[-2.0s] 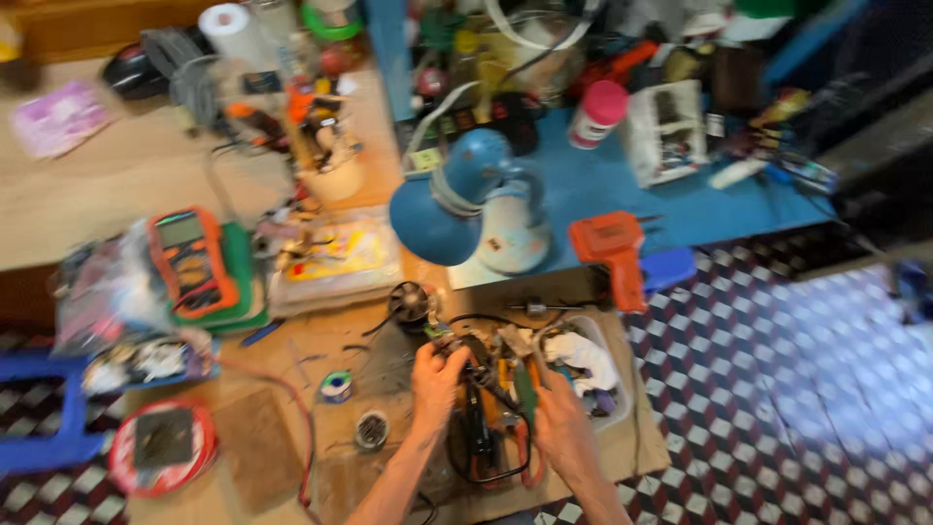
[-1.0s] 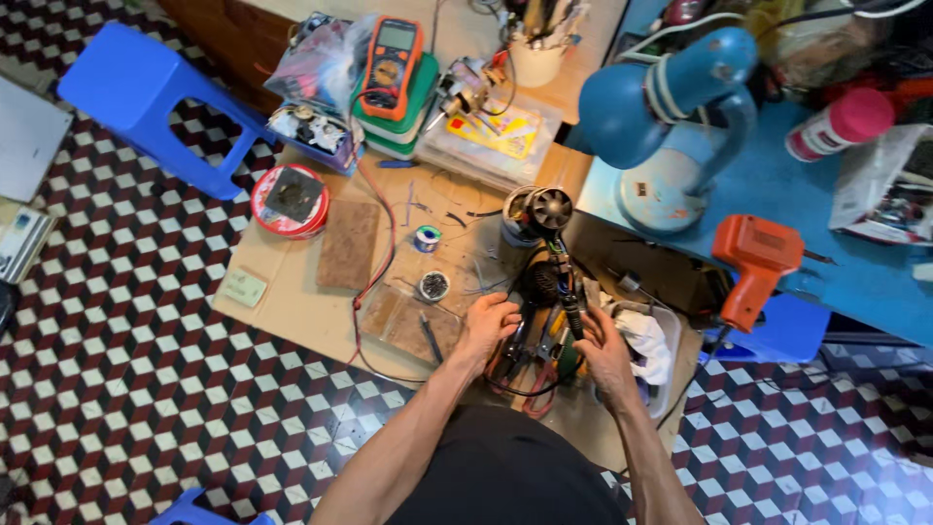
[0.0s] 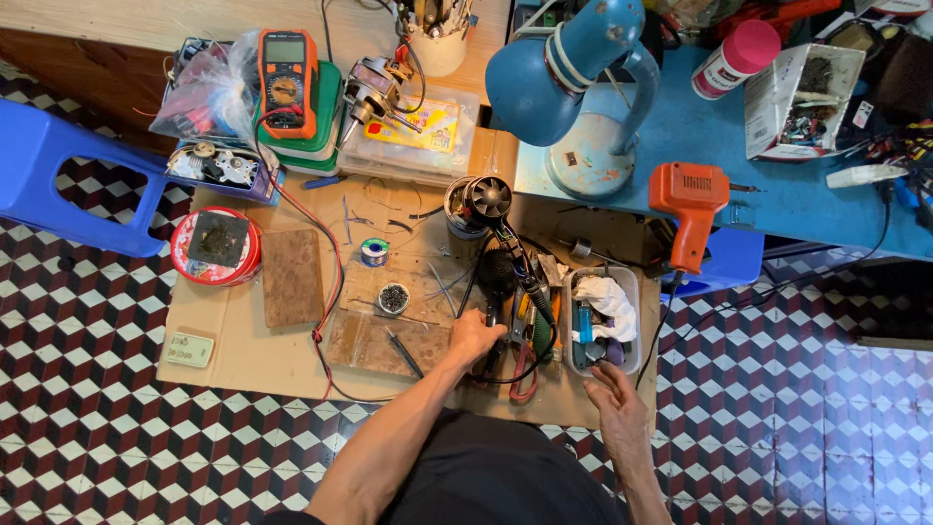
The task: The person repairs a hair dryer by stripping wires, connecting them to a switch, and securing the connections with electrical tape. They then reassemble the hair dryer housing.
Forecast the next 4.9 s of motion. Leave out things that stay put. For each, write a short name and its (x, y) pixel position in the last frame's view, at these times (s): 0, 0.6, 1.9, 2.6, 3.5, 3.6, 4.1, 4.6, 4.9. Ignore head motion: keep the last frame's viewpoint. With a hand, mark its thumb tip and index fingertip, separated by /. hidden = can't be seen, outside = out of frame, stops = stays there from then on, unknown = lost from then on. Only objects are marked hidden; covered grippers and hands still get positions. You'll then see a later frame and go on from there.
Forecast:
black hair dryer rear housing with grille: (496, 289) (456, 308) (539, 273) (553, 269) (555, 268) (554, 270) (553, 273) (541, 249) (510, 191)
left hand: (509, 326)/(491, 323) (463, 360)/(460, 352) (491, 329)/(480, 289) (486, 326)/(485, 308) (502, 333)/(513, 326) (511, 334)/(524, 330) (527, 353)/(545, 346) (531, 339)/(539, 336) (492, 279)/(484, 254)
right hand: (592, 383)/(601, 363) (527, 345)/(529, 325) (599, 282)/(574, 266) (605, 279)/(572, 267) (604, 278)/(563, 266) (603, 280)/(562, 267) (604, 287)/(569, 272) (597, 268)/(583, 249) (525, 249)/(582, 199)

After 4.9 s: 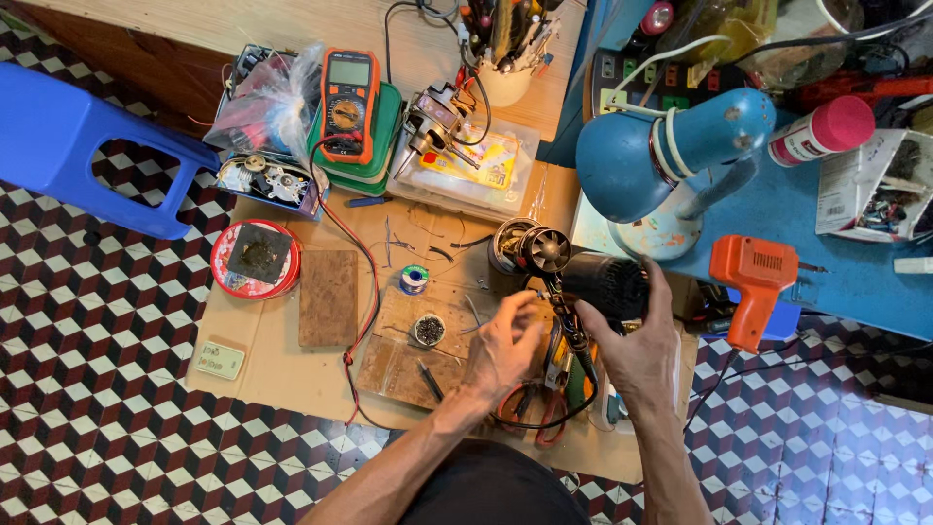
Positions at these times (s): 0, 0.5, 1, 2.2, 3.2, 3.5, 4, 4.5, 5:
hair dryer fan and heater assembly with cord: (555, 289) (525, 264) (530, 265) (531, 267) (539, 271) (557, 294) (546, 294) (544, 289) (535, 284)
black hair dryer rear housing with grille: (605, 289) (560, 257) (558, 257) (560, 258) (559, 260) (564, 280) (541, 276) (540, 273) (531, 266)
left hand: (536, 327)/(528, 298) (542, 292)/(523, 229) (551, 288)/(535, 233) (551, 289)/(536, 233) (546, 278)/(545, 218) (552, 295)/(551, 230) (537, 294)/(533, 225) (528, 292)/(538, 228) (526, 293)/(528, 228)
right hand: (583, 311)/(647, 264) (542, 275)/(596, 219) (542, 275)/(593, 226) (544, 272)/(599, 224) (536, 277)/(588, 225) (656, 311)/(664, 295) (579, 354)/(595, 334) (553, 349)/(575, 331) (525, 298)/(537, 290)

